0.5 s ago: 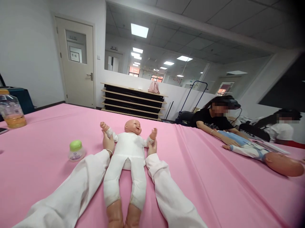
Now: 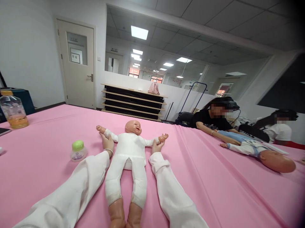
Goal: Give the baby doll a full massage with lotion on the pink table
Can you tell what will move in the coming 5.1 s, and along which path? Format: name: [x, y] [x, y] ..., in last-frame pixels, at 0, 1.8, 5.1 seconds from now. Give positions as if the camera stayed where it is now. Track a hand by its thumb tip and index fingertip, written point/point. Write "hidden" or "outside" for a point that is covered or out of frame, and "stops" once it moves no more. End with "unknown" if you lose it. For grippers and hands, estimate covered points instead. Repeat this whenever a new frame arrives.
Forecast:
left hand: [109, 134]/[103, 131] [116, 133]/[111, 126] unknown
right hand: [156, 140]/[164, 136] [145, 141]/[146, 132] [152, 139]/[160, 136]

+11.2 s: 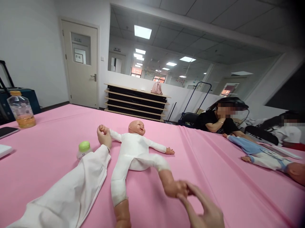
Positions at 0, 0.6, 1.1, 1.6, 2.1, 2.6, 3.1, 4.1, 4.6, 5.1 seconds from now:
left hand: [108, 129]/[100, 125] [140, 140]/[142, 137] [103, 127]/[102, 128] [111, 124]/[106, 120] [137, 139]/[144, 140] unknown
right hand: [181, 191]/[182, 182] [127, 162]/[122, 162] unknown

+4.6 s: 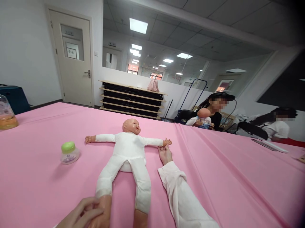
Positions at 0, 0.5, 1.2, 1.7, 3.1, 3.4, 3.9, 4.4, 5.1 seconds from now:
right hand: [167, 143]/[166, 138] [135, 131]/[134, 128] [168, 139]/[165, 138] [169, 145]/[170, 141] [169, 142]/[169, 142] stops

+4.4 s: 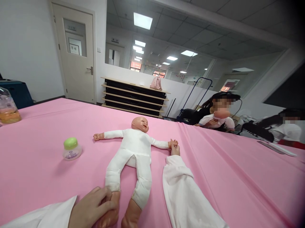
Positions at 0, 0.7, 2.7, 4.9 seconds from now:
left hand: [110, 223]/[117, 209] [110, 223]/[117, 208] outside/[119, 213] outside/[114, 216]

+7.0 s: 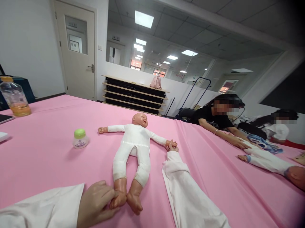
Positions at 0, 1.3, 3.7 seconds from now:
left hand: [119, 203]/[116, 202] [117, 194]/[123, 188] [131, 194]/[130, 195]

